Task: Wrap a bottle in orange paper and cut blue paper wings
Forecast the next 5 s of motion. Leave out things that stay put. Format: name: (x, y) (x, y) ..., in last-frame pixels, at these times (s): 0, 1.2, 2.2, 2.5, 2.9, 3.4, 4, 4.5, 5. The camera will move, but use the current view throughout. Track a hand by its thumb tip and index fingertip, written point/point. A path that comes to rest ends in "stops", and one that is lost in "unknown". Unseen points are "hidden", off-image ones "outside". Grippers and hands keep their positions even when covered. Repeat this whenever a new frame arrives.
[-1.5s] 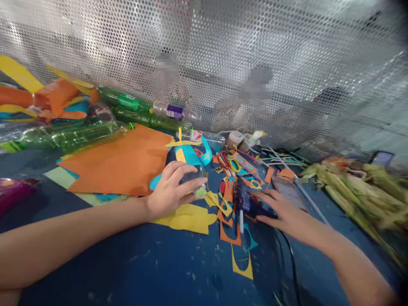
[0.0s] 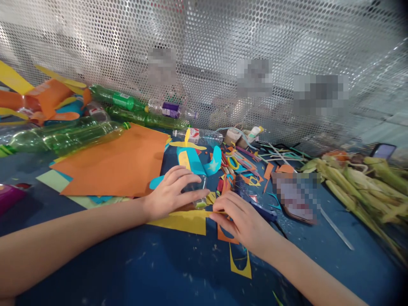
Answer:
blue and yellow bottle airplane: (190, 164) (191, 163) (193, 163) (194, 164) (193, 163) (198, 163) stops
yellow paper propeller strip: (194, 213) (195, 208) (199, 208) (199, 209) (199, 208) (201, 199) (209, 194) stops
left hand: (197, 201)/(208, 192) (196, 200)/(208, 193) (196, 197)/(209, 193) (198, 200)/(209, 195) (196, 199)/(209, 192) (198, 197)/(209, 182) (211, 204)/(212, 179) (203, 195)/(211, 182) (207, 199)/(211, 184)
right hand: (214, 214)/(215, 217) (212, 206)/(214, 212) (206, 206)/(208, 211) (205, 207)/(208, 211) (207, 204)/(208, 209) (210, 204)/(211, 196) (217, 197)/(218, 194) (218, 198)/(218, 194) (219, 193)/(217, 196)

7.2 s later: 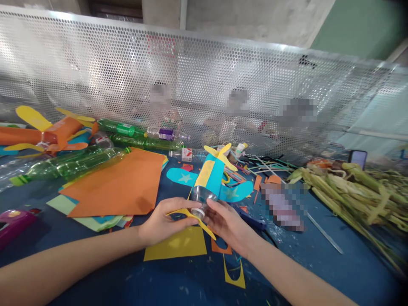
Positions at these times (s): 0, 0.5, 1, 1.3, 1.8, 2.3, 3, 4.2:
blue and yellow bottle airplane: (209, 178) (217, 178) (207, 169) (211, 176) (214, 172) (210, 177) (206, 177) (183, 179)
yellow paper propeller strip: (193, 216) (193, 208) (171, 174) (166, 180) (172, 162) (165, 170) (161, 171) (151, 162)
left hand: (195, 223)/(201, 207) (195, 219)/(201, 196) (160, 160)/(180, 167) (153, 155)/(177, 177) (184, 190)/(186, 175) (195, 205)/(190, 177) (180, 178)/(189, 169) (165, 165)/(170, 164)
right hand: (208, 198)/(205, 198) (211, 196)/(205, 197) (230, 176)/(217, 178) (233, 178)/(224, 176) (236, 179)/(233, 176) (228, 186)/(227, 177) (225, 188)/(224, 188) (212, 204)/(213, 180)

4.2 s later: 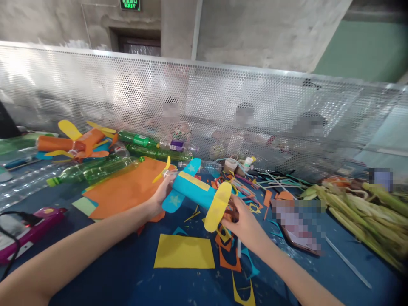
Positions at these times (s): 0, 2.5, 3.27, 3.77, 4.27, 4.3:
blue and yellow bottle airplane: (193, 190) (114, 142) stops
yellow paper propeller strip: (164, 172) (123, 145) stops
dark blue glue gun: (259, 237) (259, 237) (253, 235) (246, 223) stops
green plastic bottle: (112, 170) hidden (127, 170) stops
right hand: (221, 216)/(222, 192) (213, 222)/(210, 210) (276, 267)/(271, 255) (284, 245)/(271, 240) (221, 239)/(218, 237) (222, 240)/(218, 237)

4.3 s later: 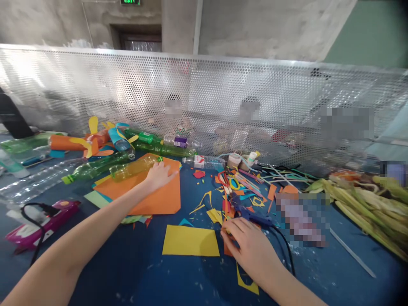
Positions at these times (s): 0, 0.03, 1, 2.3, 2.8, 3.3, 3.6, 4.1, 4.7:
orange paper sheet: (153, 190) (153, 190) (152, 187) (192, 205) (192, 236) (207, 221) (205, 215) (201, 205) (198, 207)
green plastic bottle: (135, 167) (134, 167) (119, 163) stops
left hand: (175, 172)/(170, 168) (172, 171)/(168, 165) (164, 171)/(159, 168) (199, 178)/(198, 174) (203, 200)/(203, 194) (209, 216)/(210, 209) (189, 260)/(199, 229) (174, 221)/(173, 221) (174, 222)/(178, 213)
right hand: (225, 229)/(222, 228) (226, 230)/(222, 228) (228, 233)/(223, 235) (227, 253)/(227, 223) (219, 260)/(205, 252) (235, 256)/(222, 234) (227, 249)/(223, 246) (230, 233)/(232, 226) (231, 237)/(226, 228)

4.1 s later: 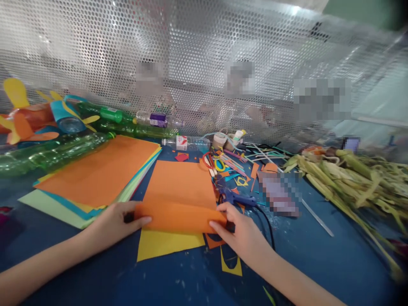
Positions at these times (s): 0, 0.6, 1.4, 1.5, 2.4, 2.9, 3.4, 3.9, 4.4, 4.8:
left hand: (149, 218)/(149, 216) (148, 219)/(154, 207) (152, 215)/(152, 203) (151, 215)/(153, 205) (150, 233)/(167, 240) (152, 239)/(167, 242) (152, 249)/(175, 238) (153, 250)/(174, 240) (155, 250)/(178, 240) (152, 252)/(167, 242)
right hand: (214, 221)/(217, 213) (215, 224)/(210, 216) (215, 222)/(211, 214) (215, 222)/(210, 217) (213, 224)/(218, 231) (213, 221)/(213, 229) (214, 230)/(202, 226) (197, 256)/(181, 238) (195, 257)/(181, 237) (207, 247)/(202, 239)

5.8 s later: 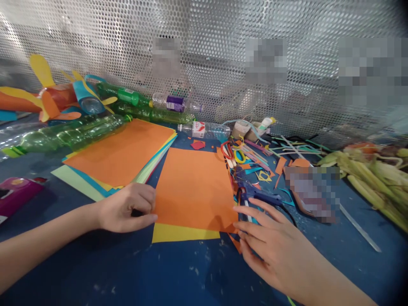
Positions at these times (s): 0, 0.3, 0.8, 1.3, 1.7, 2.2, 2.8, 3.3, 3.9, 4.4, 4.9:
orange paper sheet: (195, 190) (195, 190) (193, 189) (193, 190) (194, 191) (196, 196) (222, 163) (222, 174) (221, 136) (216, 138) (198, 157)
left hand: (158, 215)/(141, 227) (156, 212)/(135, 222) (168, 247)/(188, 233) (168, 233)/(176, 237) (164, 215)/(156, 228) (168, 227)/(181, 192) (153, 194)/(150, 162) (204, 156)/(191, 137) (175, 126)/(196, 137) (182, 154)/(207, 146) (211, 170)/(215, 161)
right hand: (243, 239)/(236, 244) (242, 237)/(238, 246) (221, 237)/(209, 224) (227, 239)/(224, 242) (234, 227)/(237, 235) (225, 232)/(222, 215) (273, 200)/(272, 195) (269, 200)/(262, 184) (250, 144)/(253, 138) (245, 150)/(249, 137) (226, 163)/(222, 147)

